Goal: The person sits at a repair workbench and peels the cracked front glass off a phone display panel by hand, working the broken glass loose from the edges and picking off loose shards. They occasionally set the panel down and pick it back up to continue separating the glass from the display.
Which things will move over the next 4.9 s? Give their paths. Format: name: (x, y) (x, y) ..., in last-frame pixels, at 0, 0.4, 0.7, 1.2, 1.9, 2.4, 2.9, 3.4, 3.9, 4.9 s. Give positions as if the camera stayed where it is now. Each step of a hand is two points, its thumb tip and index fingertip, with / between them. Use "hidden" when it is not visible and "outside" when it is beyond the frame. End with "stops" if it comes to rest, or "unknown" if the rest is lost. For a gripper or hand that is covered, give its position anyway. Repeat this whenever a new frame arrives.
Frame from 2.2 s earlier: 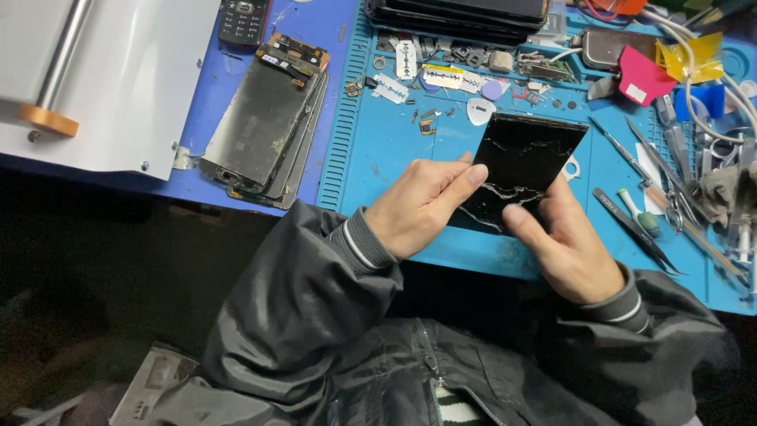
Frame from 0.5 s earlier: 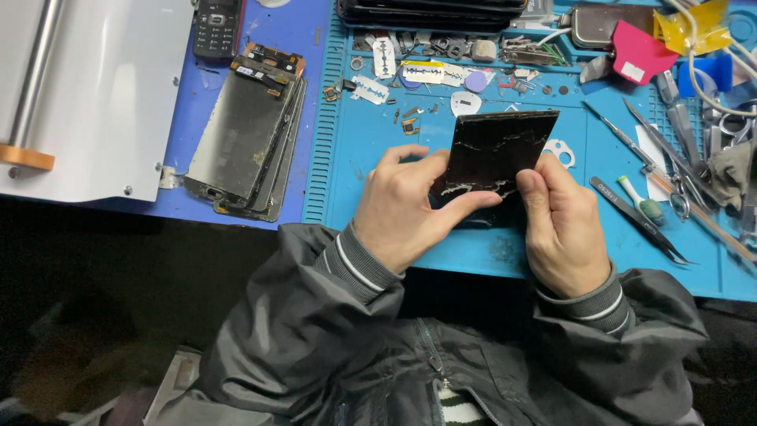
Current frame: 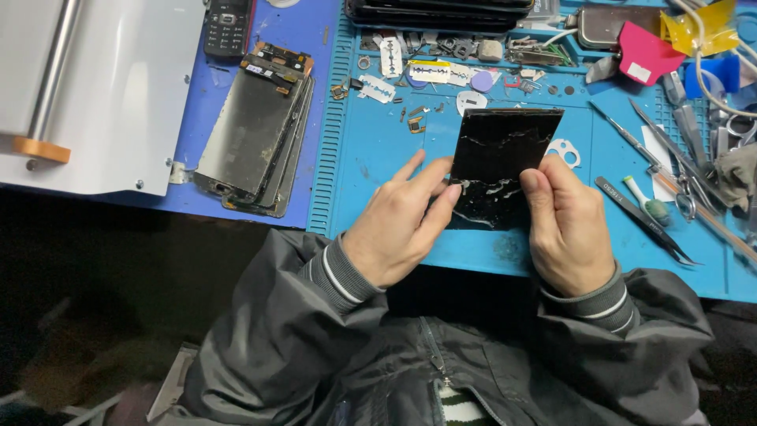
cracked black phone display panel: (499, 168) (494, 168) (496, 168) (488, 174) (503, 163) (505, 167) (498, 167) (499, 148) (507, 147) (494, 158)
left hand: (452, 195)/(461, 164) (480, 193)/(440, 198) (445, 195)/(452, 188) (463, 188)/(441, 200) (468, 183)/(439, 180) (380, 143)/(392, 155) (502, 207)/(494, 191) (510, 212)/(479, 198) (514, 202)/(481, 195) (488, 205)/(495, 174)
right hand: (528, 177)/(530, 198) (525, 180)/(528, 202) (526, 178)/(530, 203) (521, 181)/(520, 201) (531, 176)/(529, 191) (537, 178)/(534, 194) (536, 179)/(515, 180) (479, 217)/(509, 203) (530, 203)/(532, 194) outside

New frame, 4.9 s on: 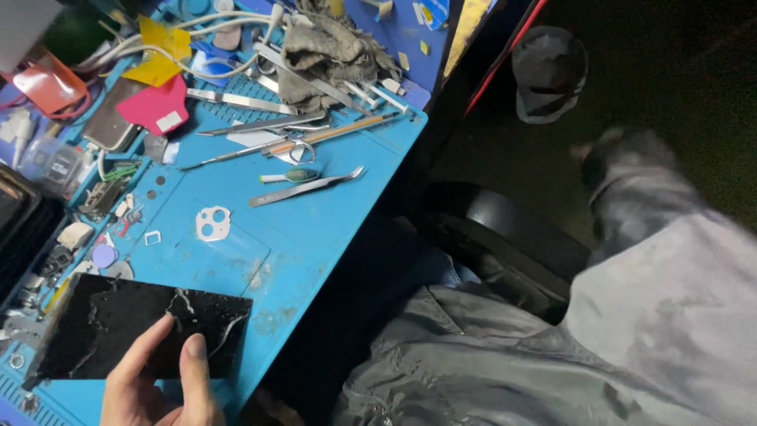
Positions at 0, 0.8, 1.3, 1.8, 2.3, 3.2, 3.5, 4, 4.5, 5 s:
cracked black phone display panel: (142, 328) (102, 364) (102, 374) (108, 363) stops
left hand: (196, 342)/(164, 327) (148, 381)/(24, 375) outside/(67, 404) (82, 418)/(66, 399) (83, 417)/(66, 401) (83, 416)/(72, 403) (82, 415)/(72, 397) (82, 414)/(71, 396) (84, 411)/(66, 395) (86, 408)/(75, 400)
right hand: (580, 174)/(565, 156) (231, 276)/(200, 247) (144, 324)/(156, 329) (167, 355)/(149, 331) (165, 346)/(158, 330) (167, 348)/(151, 330) (156, 339)/(139, 328) (146, 326)/(141, 323) (154, 325)/(154, 325) (154, 330)/(165, 329)

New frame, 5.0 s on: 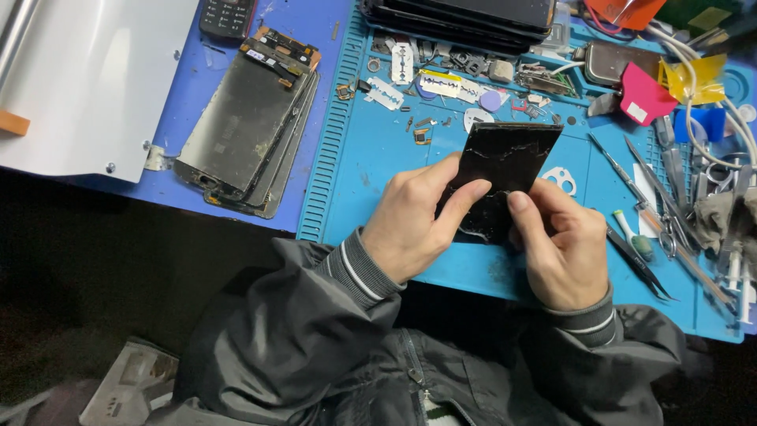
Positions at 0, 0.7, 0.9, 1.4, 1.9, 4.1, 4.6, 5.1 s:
cracked black phone display panel: (497, 179) (505, 184) (505, 186) (502, 182) (499, 179) (455, 167) (481, 181) (520, 201)
left hand: (476, 191)/(475, 176) (483, 193)/(472, 176) (482, 192)/(475, 180) (484, 190)/(475, 176) (481, 188)/(474, 173) (455, 183)/(451, 152) (474, 193)/(470, 172) (506, 208)/(520, 176)
right hand: (516, 201)/(510, 206) (518, 208)/(507, 192) (537, 212)/(528, 169) (526, 208)/(525, 199) (526, 206)/(525, 199) unknown

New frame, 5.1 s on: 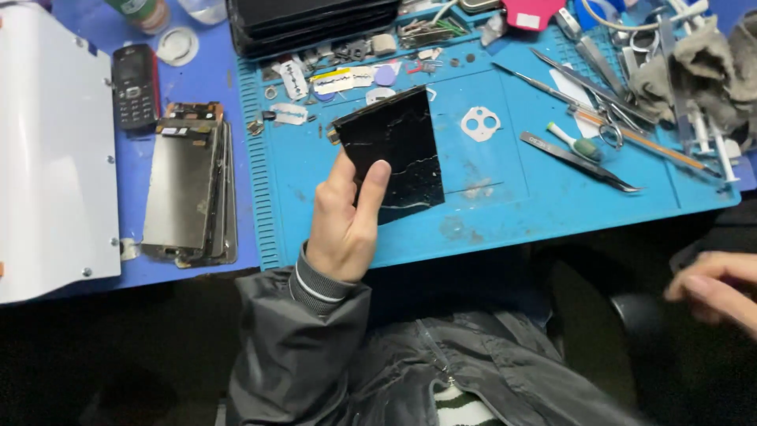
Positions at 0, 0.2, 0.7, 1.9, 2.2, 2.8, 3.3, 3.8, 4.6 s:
cracked black phone display panel: (396, 156) (387, 158) (381, 167) (394, 166) (386, 165) (394, 159) stops
left hand: (384, 168)/(388, 134) (378, 178)/(379, 149) (364, 178)/(366, 168) (373, 191)/(363, 162) (373, 196)/(358, 145) (376, 192)/(365, 161) (379, 189)/(365, 168) (378, 190)/(363, 172) (374, 189)/(361, 176)
right hand: (689, 274)/(674, 293) (499, 182)/(487, 155) (424, 165)/(411, 171) (431, 181)/(419, 165) (431, 185)/(420, 164) (432, 180)/(430, 168) (432, 175)/(430, 165) (435, 167)/(433, 165) (435, 182)/(426, 159)

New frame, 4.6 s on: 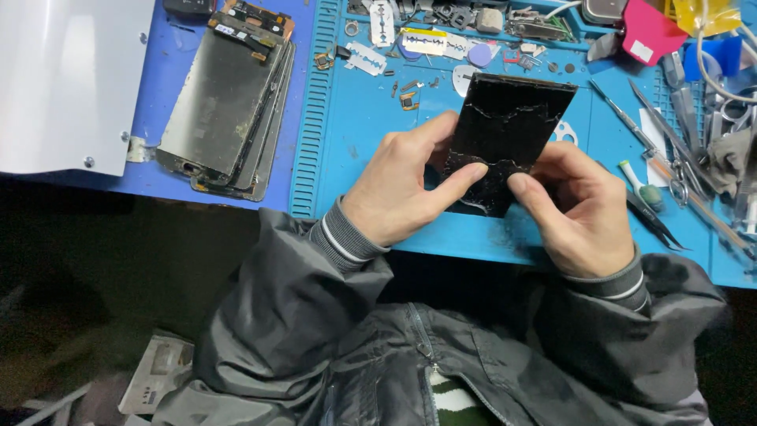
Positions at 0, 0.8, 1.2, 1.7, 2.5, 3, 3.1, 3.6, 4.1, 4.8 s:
right hand: (521, 185)/(520, 158) (536, 166)/(534, 172) (530, 187)/(525, 169) (528, 177)/(527, 173) (513, 186)/(518, 169) (511, 171)/(517, 157) (507, 177)/(516, 159) (501, 176)/(512, 145) (507, 173)/(514, 146) (508, 178)/(510, 147)

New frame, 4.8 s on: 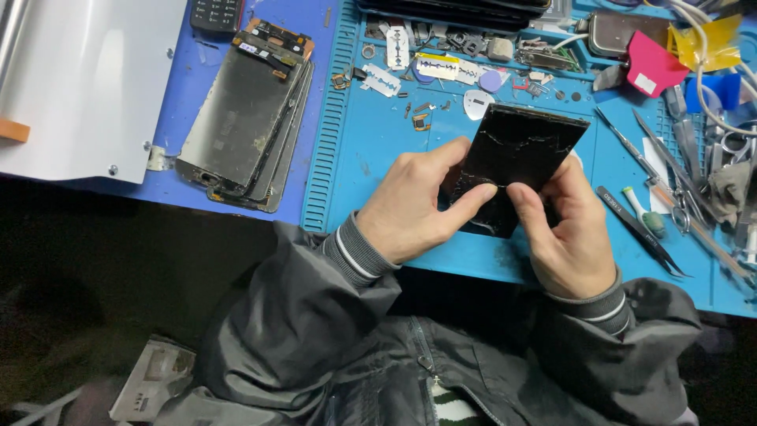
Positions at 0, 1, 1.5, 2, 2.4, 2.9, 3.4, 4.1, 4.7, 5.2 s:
cracked black phone display panel: (513, 168) (503, 151) (531, 140) (526, 132) (536, 159) (513, 156) (508, 169) stops
left hand: (482, 193)/(471, 174) (478, 168)/(495, 126) (478, 237)/(474, 171) (505, 278)/(517, 269) (511, 220)/(510, 157) (488, 181)/(494, 145) (496, 194)/(497, 156) (504, 198)/(503, 163) (504, 195)/(500, 167) (500, 194)/(497, 166)
right hand: (516, 195)/(519, 166) (512, 181)/(504, 171) (538, 174)/(538, 181) (539, 176)/(553, 184) (545, 195)/(560, 207) (521, 203)/(533, 178) (511, 222)/(525, 205) (529, 204)/(527, 208) (533, 198)/(529, 208) (528, 210)/(530, 206)

